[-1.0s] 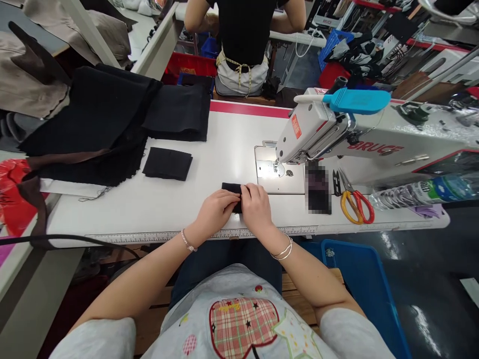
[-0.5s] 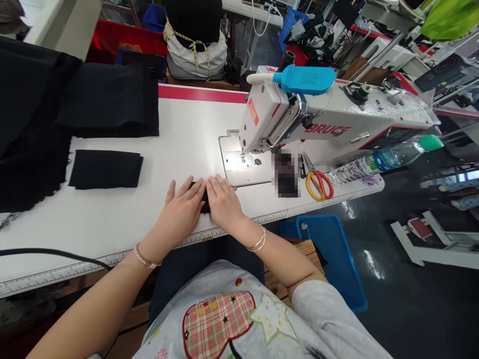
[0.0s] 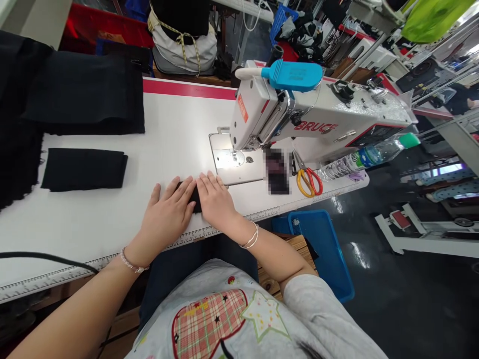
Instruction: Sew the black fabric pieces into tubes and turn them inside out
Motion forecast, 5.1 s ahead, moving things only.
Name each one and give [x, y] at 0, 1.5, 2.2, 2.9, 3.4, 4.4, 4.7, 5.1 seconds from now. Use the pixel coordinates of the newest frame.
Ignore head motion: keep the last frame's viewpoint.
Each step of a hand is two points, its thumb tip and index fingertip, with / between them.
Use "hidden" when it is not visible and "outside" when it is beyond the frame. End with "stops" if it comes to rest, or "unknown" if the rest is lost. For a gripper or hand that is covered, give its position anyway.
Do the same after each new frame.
small folded black fabric piece: [195, 197] [200, 199] [197, 200] [193, 202] [187, 204] [198, 200] [195, 201] [195, 203]
left hand: [193, 203]/[196, 181] [206, 213]/[206, 200] [205, 221]/[205, 204] [192, 226]/[201, 213] [184, 214]/[186, 193] [179, 234]/[192, 218] [178, 239]/[187, 218] [184, 223]/[186, 220]
right hand: [200, 196]/[198, 180] [219, 219]/[208, 210] [209, 218]/[210, 207] [195, 204]/[190, 188] [190, 203]/[186, 189] [190, 207]/[178, 196] [189, 208]/[177, 197] [191, 215]/[180, 208]

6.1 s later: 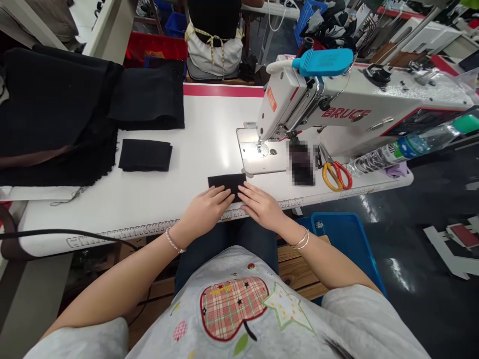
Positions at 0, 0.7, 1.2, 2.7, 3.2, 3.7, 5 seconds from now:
left hand: [224, 205]/[234, 199] [239, 189]/[248, 179] [236, 191]/[246, 179] [236, 195]/[248, 188] [240, 199]/[247, 187] [240, 203]/[247, 192] [228, 195]/[232, 177]
right hand: [244, 208]/[236, 196] [242, 210]/[240, 197] [243, 210]/[241, 197] [245, 211]/[242, 197] [244, 212]/[242, 197] [242, 213]/[242, 197] [228, 188]/[227, 175]

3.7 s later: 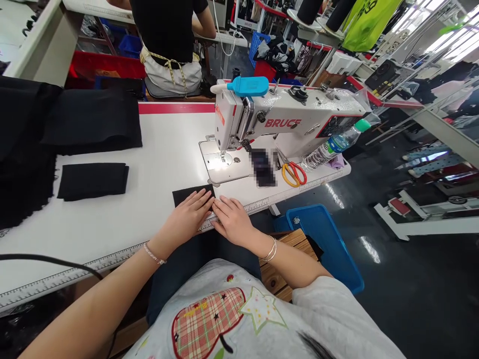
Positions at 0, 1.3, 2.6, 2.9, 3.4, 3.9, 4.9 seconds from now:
left hand: [208, 212]/[215, 200] [194, 207]/[197, 188] [183, 212]/[188, 191] [184, 212]/[188, 189] [183, 209]/[188, 188] [183, 207]/[197, 188] [185, 216]/[192, 202]
right hand: [212, 221]/[210, 206] [195, 200]/[192, 187] [206, 198]/[201, 186] [206, 199]/[202, 186] [205, 199]/[204, 184] [204, 199]/[198, 186] [207, 201]/[205, 192]

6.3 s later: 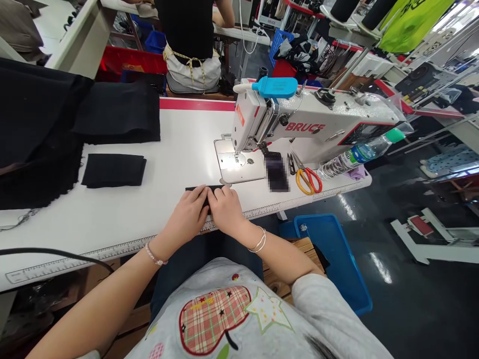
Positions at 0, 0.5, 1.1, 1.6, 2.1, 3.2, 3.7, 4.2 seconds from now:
small folded black fabric piece: [206, 197] [206, 198] [205, 199] [206, 197] [206, 199] [203, 199] [183, 205] [140, 166]
left hand: [207, 205]/[210, 189] [206, 207]/[210, 186] [196, 207]/[198, 187] [194, 225]/[205, 209] [167, 229]/[174, 221] [96, 182]/[73, 163] [98, 188]/[70, 166] unknown
right hand: [210, 203]/[208, 190] [209, 204]/[208, 188] [211, 201]/[212, 188] [216, 216]/[204, 208] [230, 215]/[221, 208] [209, 198]/[222, 195] [187, 197]/[199, 192] [148, 160]/[152, 156]

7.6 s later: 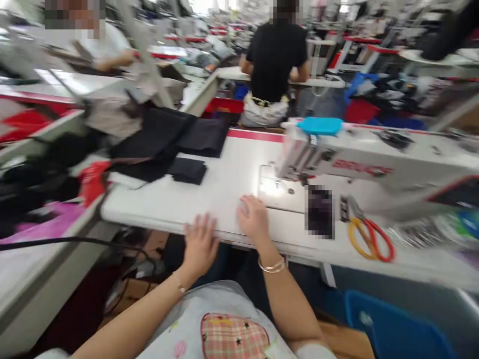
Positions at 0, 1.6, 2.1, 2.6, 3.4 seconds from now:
pink plastic bag: [49, 222] hidden [64, 224] [67, 224] hidden
right hand: [237, 209]/[236, 199] [189, 183]/[195, 181] [181, 180]/[188, 179] stops

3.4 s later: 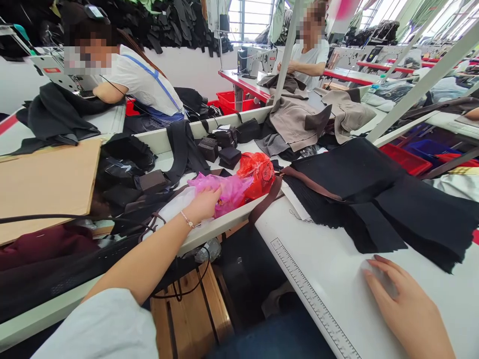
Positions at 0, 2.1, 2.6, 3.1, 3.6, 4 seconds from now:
small red snack packet: hidden hidden hidden [347, 354] outside outside
right hand: [369, 272]/[367, 267] [372, 272]/[364, 264] [376, 275]/[364, 265] outside outside outside

